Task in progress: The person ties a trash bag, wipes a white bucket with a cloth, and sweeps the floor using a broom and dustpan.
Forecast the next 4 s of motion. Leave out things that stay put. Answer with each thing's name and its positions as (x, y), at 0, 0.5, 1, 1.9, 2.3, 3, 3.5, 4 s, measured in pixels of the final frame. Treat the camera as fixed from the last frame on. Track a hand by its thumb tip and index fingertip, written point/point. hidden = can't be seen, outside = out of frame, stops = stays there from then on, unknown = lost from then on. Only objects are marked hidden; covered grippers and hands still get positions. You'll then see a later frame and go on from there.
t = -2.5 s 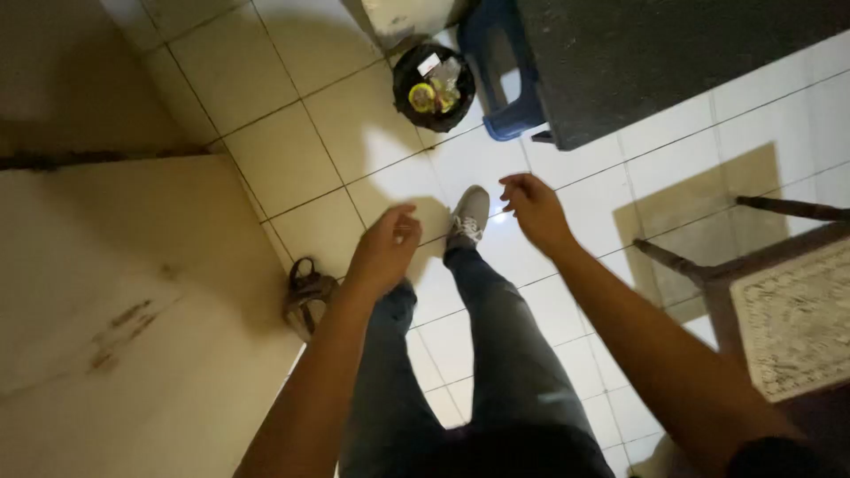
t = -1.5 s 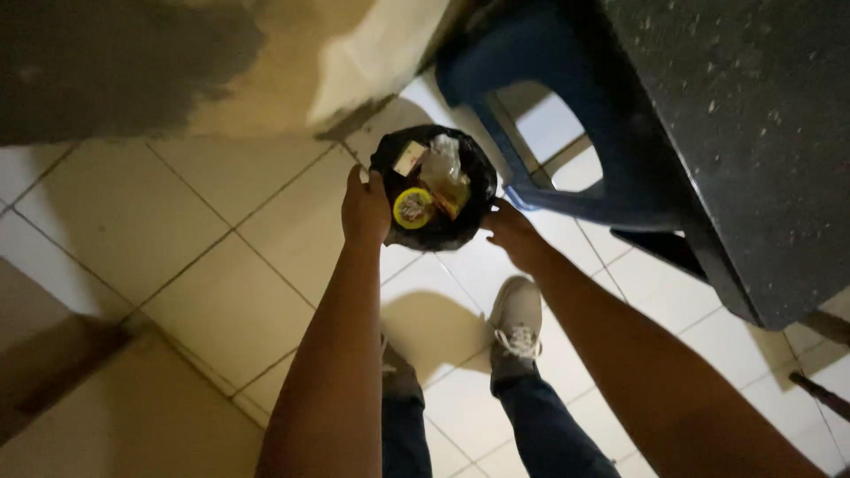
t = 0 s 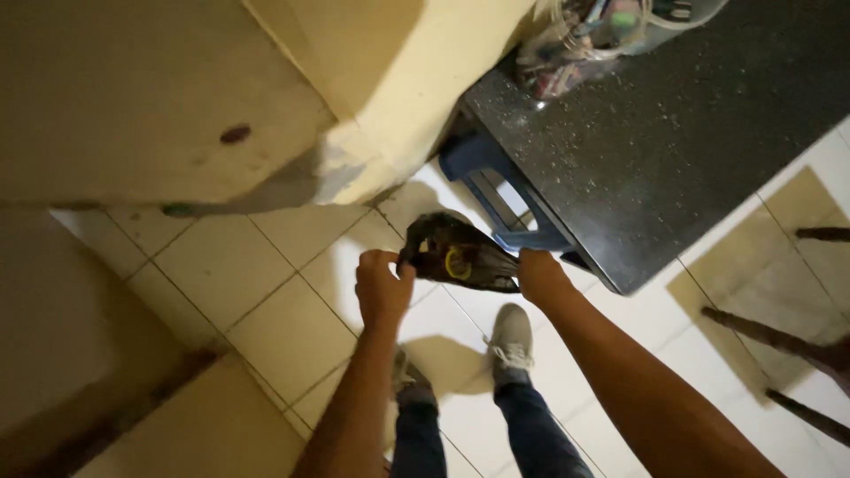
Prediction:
small black trash bag: (454, 252) (447, 260) (439, 261) outside outside outside outside outside
left hand: (404, 263)/(394, 258) (402, 268)/(389, 262) (446, 305)/(431, 294) outside unknown
right hand: (516, 262)/(519, 261) (511, 298)/(507, 282) (503, 286)/(493, 279) outside outside outside outside outside

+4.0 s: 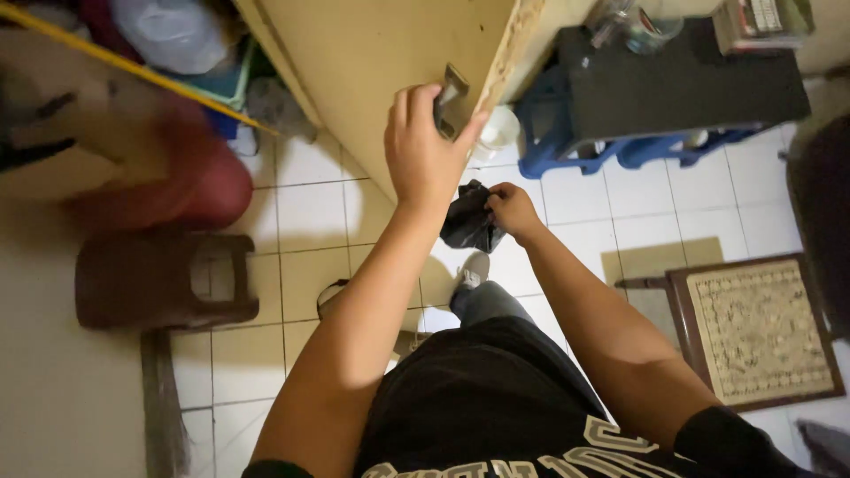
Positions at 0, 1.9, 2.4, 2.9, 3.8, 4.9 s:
small black trash bag: (471, 218) (596, 119) (546, 71) (541, 34) outside outside
cream door with metal handle: (392, 66) outside outside outside hidden hidden
left hand: (484, 119)/(434, 90) outside unknown
right hand: (491, 199)/(485, 196) (624, 104)/(620, 101) (585, 61)/(582, 59) (572, 21)/(569, 19) outside outside

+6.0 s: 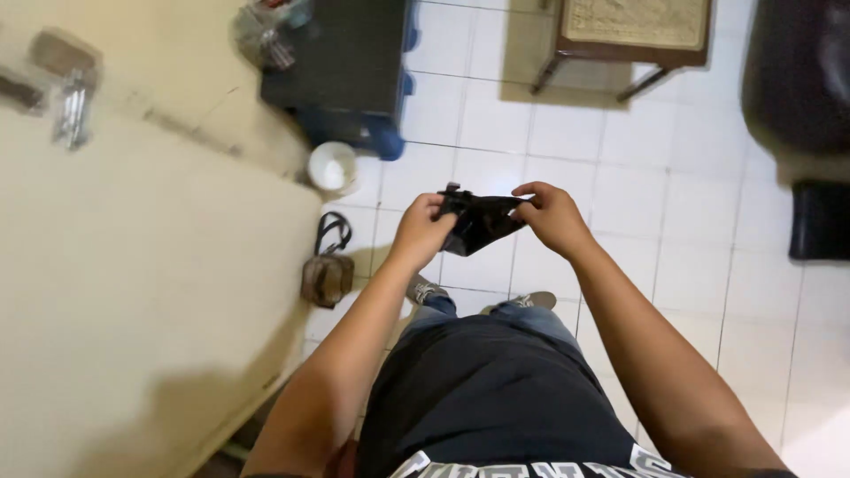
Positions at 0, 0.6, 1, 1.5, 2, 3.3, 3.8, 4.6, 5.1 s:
small black trash bag: (478, 220) (704, 291) outside outside outside outside outside outside outside
left hand: (451, 218)/(441, 201) (740, 246)/(737, 230) outside outside outside outside outside outside outside
right hand: (519, 210)/(514, 197) (729, 368)/(759, 327) outside outside outside outside outside outside outside

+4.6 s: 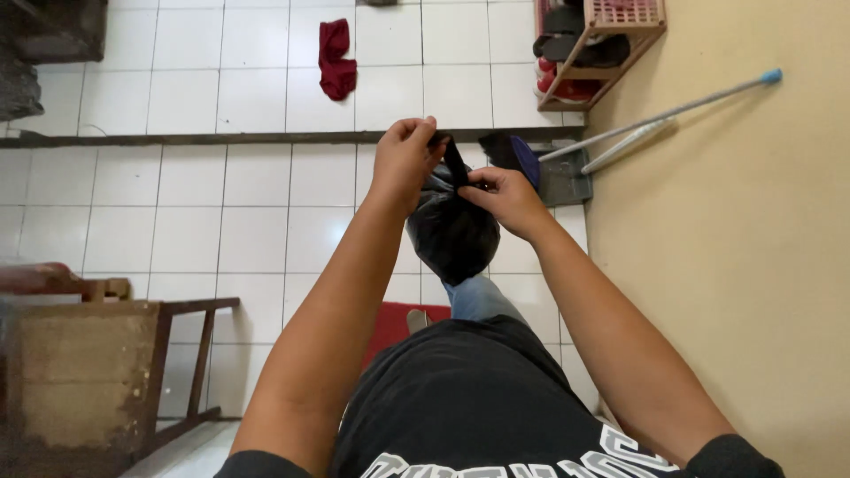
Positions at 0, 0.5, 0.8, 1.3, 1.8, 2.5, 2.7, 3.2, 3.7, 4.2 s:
small black trash bag: (453, 226) (453, 71) (460, 20) outside outside outside outside outside outside outside
left hand: (428, 121)/(431, 128) (430, 5)/outside outside outside outside outside outside outside outside outside
right hand: (462, 193)/(458, 184) (447, 3)/(440, 9) outside outside outside outside outside outside outside outside

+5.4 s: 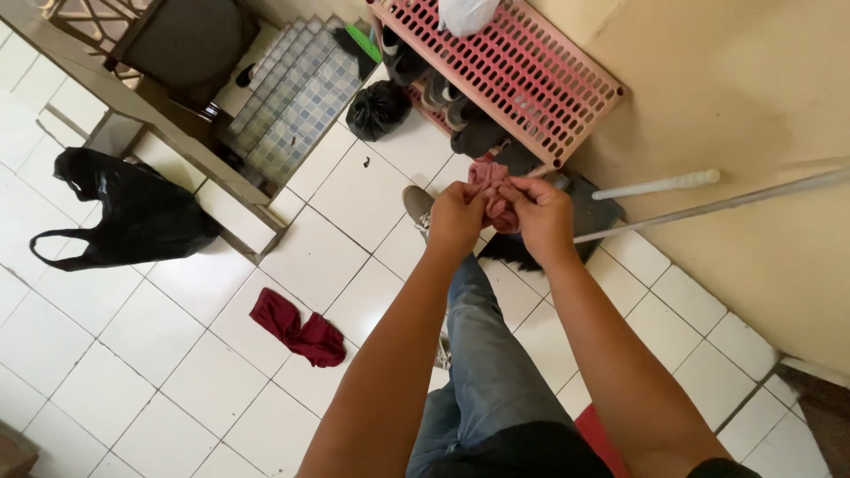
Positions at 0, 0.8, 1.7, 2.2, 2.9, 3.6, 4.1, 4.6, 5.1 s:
pink cloth: (493, 194) (492, 290) outside outside outside outside outside outside outside
left hand: (489, 192)/(485, 199) (503, 335)/(486, 304) outside outside outside outside outside outside outside
right hand: (504, 189)/(500, 183) (531, 300)/(525, 307) outside outside outside outside outside outside outside

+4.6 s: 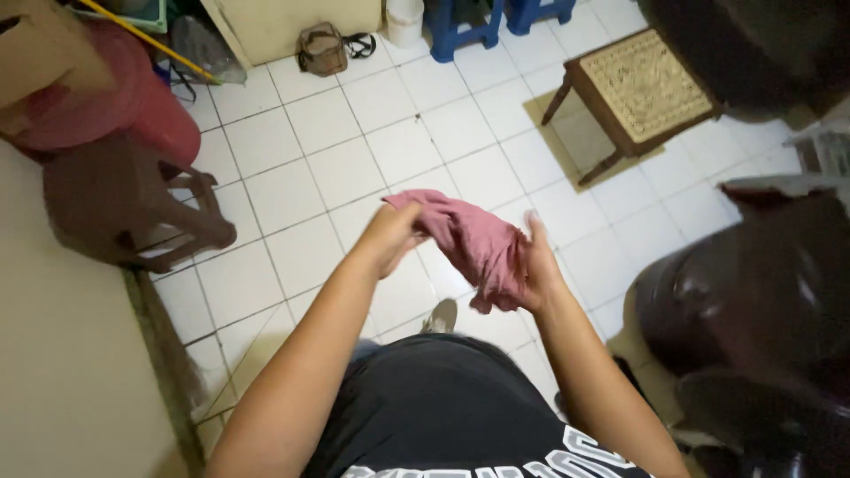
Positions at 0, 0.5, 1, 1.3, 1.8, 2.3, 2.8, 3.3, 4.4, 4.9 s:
white bucket: (405, 19) (405, 19) (405, 19) (405, 19) (405, 19) (413, 25) outside outside (309, 192) (292, 323)
pink cloth: (467, 246) (434, 62) outside outside (419, 4) (415, 48) outside outside (364, 172) hidden
left hand: (425, 210)/(439, 207) (387, 34)/(377, 24) outside outside (391, 4)/(390, 10) (387, 40)/(387, 46) outside outside (351, 197)/(340, 237) (341, 339)/(349, 358)
right hand: (532, 221)/(484, 232) (488, 41)/(509, 17) outside outside outside (418, 37)/(412, 42) outside outside (363, 181)/(359, 194) (329, 289)/(327, 300)

